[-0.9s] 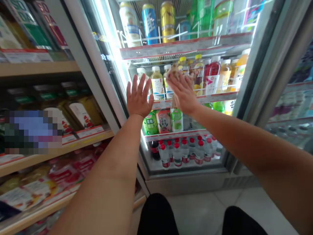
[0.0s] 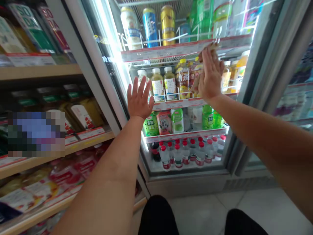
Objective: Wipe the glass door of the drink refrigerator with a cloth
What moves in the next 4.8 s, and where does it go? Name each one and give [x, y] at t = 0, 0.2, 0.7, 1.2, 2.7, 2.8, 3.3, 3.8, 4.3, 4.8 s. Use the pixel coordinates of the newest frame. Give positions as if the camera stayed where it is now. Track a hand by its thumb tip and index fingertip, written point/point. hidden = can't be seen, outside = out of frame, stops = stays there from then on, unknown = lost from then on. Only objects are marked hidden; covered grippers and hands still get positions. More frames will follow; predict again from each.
beige patterned cloth: [205, 60] [181, 70] [171, 119] [199, 67] [180, 68] [173, 82] [166, 111] [197, 52] [167, 115] [158, 94]
right hand: [202, 71]/[200, 52] [183, 89]/[173, 75] [178, 127]/[165, 123] [196, 80]/[192, 66] [179, 86]/[173, 69] [175, 99]/[167, 85] [179, 116]/[165, 113] [193, 70]/[193, 49] [178, 123]/[166, 119] [163, 101]/[148, 92]

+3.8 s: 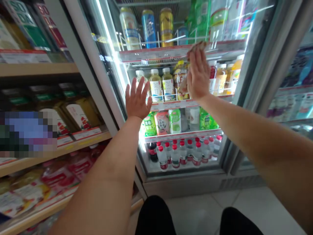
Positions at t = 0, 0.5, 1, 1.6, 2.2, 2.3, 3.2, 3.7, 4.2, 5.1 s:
beige patterned cloth: [195, 55] [165, 116] [156, 95] [158, 98] [159, 101] [162, 101] [170, 56] [180, 77] [142, 41] [130, 66]
left hand: [152, 98]/[150, 81] [152, 97]/[149, 81] [151, 98]/[148, 80] [155, 99]/[150, 82] [154, 98]/[154, 92] [159, 97]/[162, 94] [178, 78]/[181, 59] [180, 97]/[189, 86] [157, 66]/[150, 45] [151, 75]/[137, 60]
right hand: [190, 72]/[190, 52] [176, 124]/[164, 119] [161, 102]/[146, 92] [166, 102]/[154, 88] [192, 91]/[189, 77] stops

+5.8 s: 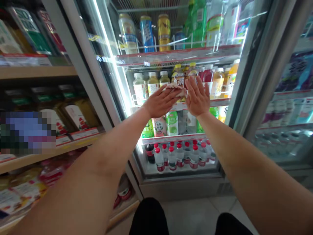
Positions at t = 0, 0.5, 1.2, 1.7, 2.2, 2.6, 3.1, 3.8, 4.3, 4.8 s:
beige patterned cloth: [175, 90] [127, 64] [123, 72] [159, 80] [146, 60] [148, 107] [140, 86] [157, 107] [159, 112] [168, 109]
left hand: [172, 106]/[180, 97] [144, 82]/[135, 67] [140, 89]/[131, 73] [164, 98]/[166, 84] [158, 86]/[155, 67] [157, 119]/[155, 105] [155, 102]/[149, 87] [163, 115]/[163, 103] [163, 121]/[166, 110] [167, 118]/[174, 109]

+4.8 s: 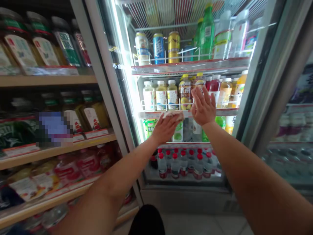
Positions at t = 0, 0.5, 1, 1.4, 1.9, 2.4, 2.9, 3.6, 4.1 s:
beige patterned cloth: [173, 116] [180, 113] [160, 108] [148, 106] [133, 90] [174, 115] [149, 73] [165, 77] [125, 87]
left hand: [172, 124]/[179, 116] [176, 121]/[184, 114] [161, 117]/[164, 109] [152, 118]/[157, 108] [142, 102]/[140, 90] [169, 124]/[177, 118] [159, 89]/[157, 76] [170, 95]/[172, 81] [140, 98]/[131, 88]

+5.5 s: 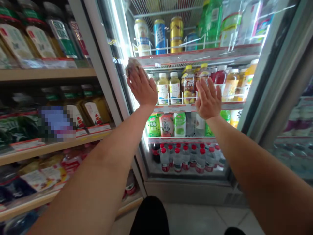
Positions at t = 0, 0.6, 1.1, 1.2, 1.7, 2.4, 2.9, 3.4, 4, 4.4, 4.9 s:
beige patterned cloth: [134, 67] [143, 69] [186, 95] [175, 72] [186, 76] [159, 67] [143, 70] [164, 85] [156, 80] [137, 76] [146, 79]
left hand: [152, 80]/[141, 68] [161, 78]/[151, 67] [181, 109]/[189, 102] [178, 91]/[183, 78] [184, 94]/[194, 83] [162, 87]/[163, 71] [153, 86]/[151, 72] [165, 102]/[171, 92] [159, 97]/[162, 84] [151, 91]/[147, 77] [157, 97]/[156, 83]

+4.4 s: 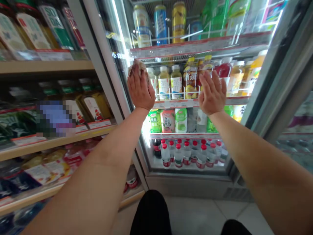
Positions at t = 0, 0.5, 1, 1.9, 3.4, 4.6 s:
beige patterned cloth: [137, 69] [147, 71] [165, 82] [157, 78] [173, 97] [194, 70]
left hand: [152, 85]/[147, 70] [158, 91]/[157, 77] [166, 100]/[172, 89] [160, 93]/[164, 82] [164, 96]/[163, 89] [155, 93]/[157, 77]
right hand: [201, 93]/[200, 76] [201, 94]/[200, 76] [201, 94]/[201, 75] [202, 93]/[201, 76] [176, 105]/[171, 95] [185, 83]/[179, 69]

